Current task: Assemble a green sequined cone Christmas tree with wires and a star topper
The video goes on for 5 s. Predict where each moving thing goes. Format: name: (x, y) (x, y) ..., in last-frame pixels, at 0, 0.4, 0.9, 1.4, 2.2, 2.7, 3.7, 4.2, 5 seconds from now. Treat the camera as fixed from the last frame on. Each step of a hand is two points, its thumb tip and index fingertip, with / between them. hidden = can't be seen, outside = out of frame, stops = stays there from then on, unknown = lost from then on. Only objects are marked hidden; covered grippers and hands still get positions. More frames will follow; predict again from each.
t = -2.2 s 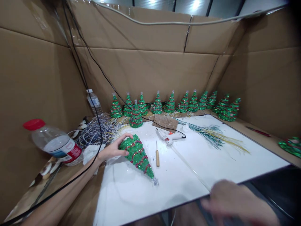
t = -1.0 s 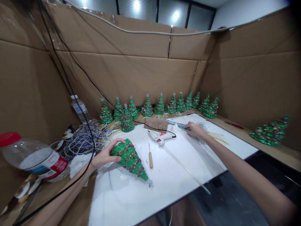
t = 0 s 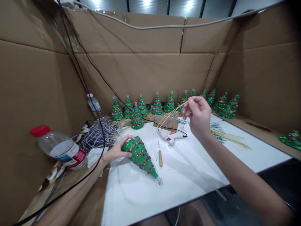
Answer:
yellow and white wire pair: (173, 113) (153, 129) (141, 148) (150, 125) (122, 126) hidden hidden hidden hidden
left hand: (132, 155)/(133, 141) (131, 157)/(132, 143) (128, 158)/(130, 145) (126, 151)/(129, 146) (124, 135)/(129, 134) (129, 143)/(130, 143) (131, 142)/(128, 144) (130, 142)/(131, 143) (129, 149)/(126, 153)
right hand: (188, 99)/(190, 101) (166, 119)/(167, 120) (145, 140)/(145, 142) (140, 126)/(136, 127) (126, 127)/(121, 124) (163, 139)/(157, 136) (158, 154)/(151, 151) (141, 169)/(147, 160) (143, 170)/(148, 162)

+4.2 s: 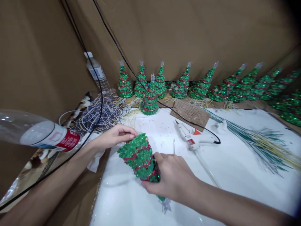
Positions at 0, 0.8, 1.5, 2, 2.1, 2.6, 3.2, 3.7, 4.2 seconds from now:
white hot glue gun: (195, 137) (195, 137) (195, 137) (195, 137) (195, 137) (195, 137) (195, 137) (192, 137) (205, 126)
left hand: (136, 140)/(137, 140) (132, 152)/(128, 153) (138, 152)/(136, 156) (136, 153)/(133, 159) (136, 152)/(133, 159) (139, 153)/(137, 156) (139, 156)/(133, 156) (138, 155)/(133, 156) (137, 153)/(136, 154)
right hand: (145, 183)/(155, 168) (148, 187)/(156, 173) (150, 187)/(156, 172) (150, 186)/(154, 170) (150, 186)/(153, 169) (150, 184)/(154, 168) (145, 196)/(154, 169) (204, 144)/(193, 132) (197, 131)/(195, 127)

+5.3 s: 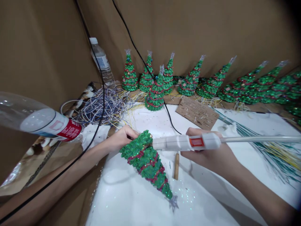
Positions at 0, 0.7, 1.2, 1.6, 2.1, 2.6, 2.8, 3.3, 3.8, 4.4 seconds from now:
white hot glue gun: (189, 143) (188, 143) (189, 146) (191, 150) (192, 149) (191, 147) (189, 144) (185, 134) (188, 137) (187, 140)
right hand: (185, 148)/(194, 149) (183, 143)/(194, 148) (183, 145)/(194, 149) (193, 144)/(194, 149) (189, 145)/(193, 148) (192, 141)/(193, 145) (190, 138)/(192, 142) (184, 135)/(195, 139) (185, 135)/(196, 140) (186, 140)/(197, 142)

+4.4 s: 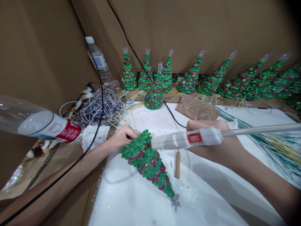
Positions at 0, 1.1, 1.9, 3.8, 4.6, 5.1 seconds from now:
green sequined cone tree with star: (146, 161) (148, 161) (147, 161) (148, 155) stops
white hot glue gun: (188, 139) (202, 144) (201, 136) (212, 139) stops
left hand: (142, 144)/(141, 149) (144, 147)/(140, 150) (144, 144)/(137, 149) (138, 139)/(143, 137) (140, 133)/(144, 131) (142, 136)/(146, 133)
right hand: (186, 138)/(197, 141) (195, 142)/(206, 147) (215, 136)/(207, 130) unknown

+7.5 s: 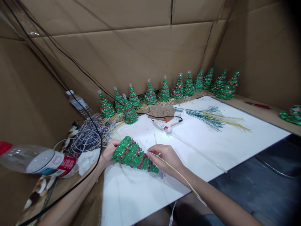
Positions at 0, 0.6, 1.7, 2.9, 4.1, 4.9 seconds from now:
yellow and white wire pair: (178, 173) (178, 178) (171, 185) (156, 183) (160, 172) (154, 166)
right hand: (148, 154)/(146, 156) (148, 155)/(143, 156) (147, 157)/(143, 157) (143, 164)/(142, 162) (145, 163)/(143, 161) (147, 164)/(143, 162)

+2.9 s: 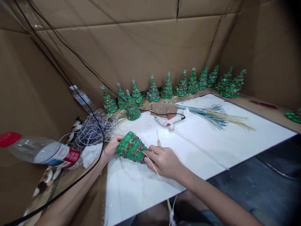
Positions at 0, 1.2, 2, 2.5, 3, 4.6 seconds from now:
yellow and white wire pair: (159, 177) (163, 166) (156, 161) (153, 158) (155, 157) (154, 147)
right hand: (146, 159)/(145, 156) (148, 158)/(146, 156) (150, 158)/(146, 157) (150, 157)/(146, 156) (149, 154)/(146, 153) (148, 148)/(145, 146)

